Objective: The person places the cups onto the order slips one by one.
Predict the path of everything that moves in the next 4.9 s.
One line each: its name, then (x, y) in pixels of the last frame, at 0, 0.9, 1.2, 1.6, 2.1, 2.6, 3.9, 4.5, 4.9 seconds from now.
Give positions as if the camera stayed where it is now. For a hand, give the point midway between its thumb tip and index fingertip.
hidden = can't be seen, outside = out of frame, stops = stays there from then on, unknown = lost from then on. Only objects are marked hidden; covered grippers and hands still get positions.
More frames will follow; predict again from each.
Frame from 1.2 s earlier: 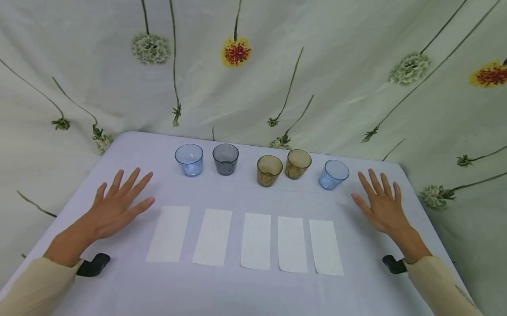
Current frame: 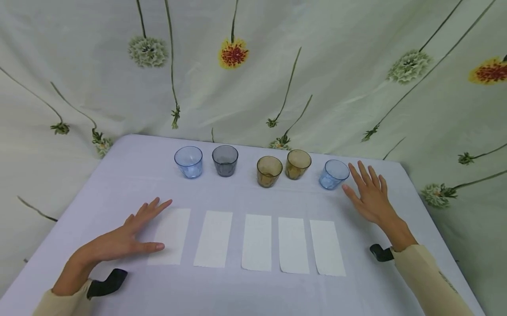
left hand: (158, 222) (157, 233) stops
right hand: (336, 175) (327, 169) unknown

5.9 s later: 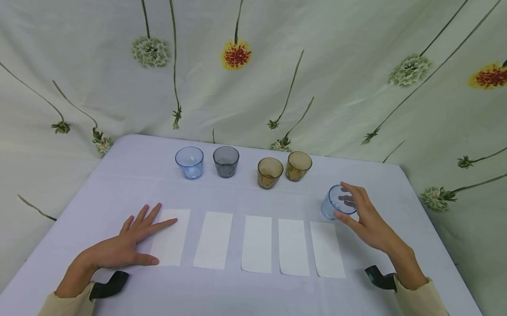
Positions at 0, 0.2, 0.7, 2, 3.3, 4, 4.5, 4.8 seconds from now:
blue transparent cup: (338, 202) (339, 203) (338, 208) (341, 218) (338, 230) (336, 236) stops
right hand: (326, 198) (326, 199) (326, 203) (327, 214) (323, 227) (321, 234) stops

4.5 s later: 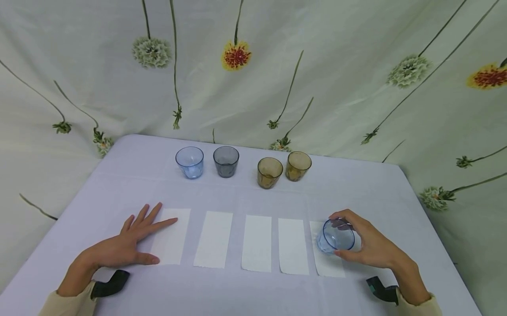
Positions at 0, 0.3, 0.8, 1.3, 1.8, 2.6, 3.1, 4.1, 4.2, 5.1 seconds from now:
right hand: (321, 236) (320, 237) (321, 239) (321, 239) (321, 239) (326, 227) (329, 212) (321, 182) (320, 180) (298, 165)

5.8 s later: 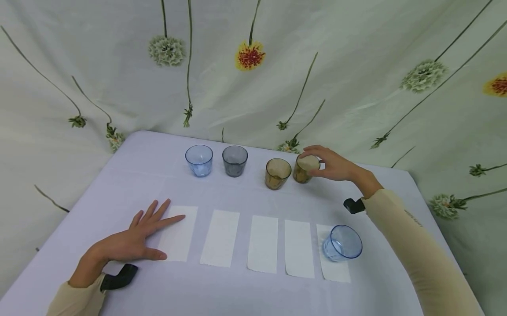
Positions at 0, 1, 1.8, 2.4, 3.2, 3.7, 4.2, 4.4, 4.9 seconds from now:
amber transparent cup: (306, 169) (305, 169) (308, 170) (313, 174) (319, 178) (318, 180) (319, 186) (318, 188) (316, 191)
right hand: (294, 165) (290, 165) (293, 167) (297, 171) (303, 176) (303, 178) (302, 184) (302, 186) (300, 191)

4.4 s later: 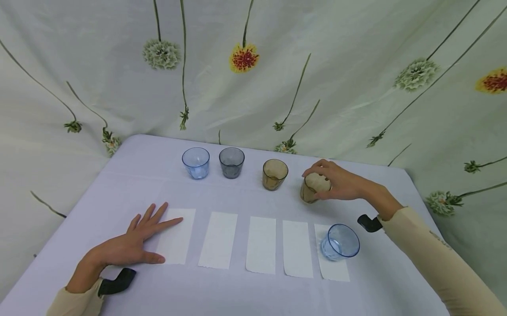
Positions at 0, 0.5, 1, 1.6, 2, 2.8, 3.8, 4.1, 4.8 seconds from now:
amber transparent cup: (314, 188) (313, 191) (313, 197) (311, 205) (308, 210) (307, 216) (307, 226) (306, 229) (305, 231)
right hand: (298, 186) (297, 191) (297, 198) (295, 206) (293, 210) (291, 217) (291, 227) (291, 230) (288, 233)

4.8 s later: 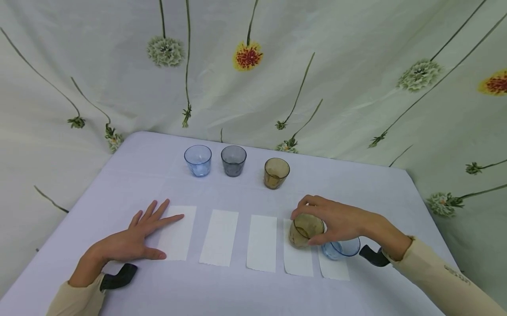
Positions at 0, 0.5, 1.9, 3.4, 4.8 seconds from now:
right hand: (290, 231) (290, 232) (286, 235) (285, 235) (274, 192)

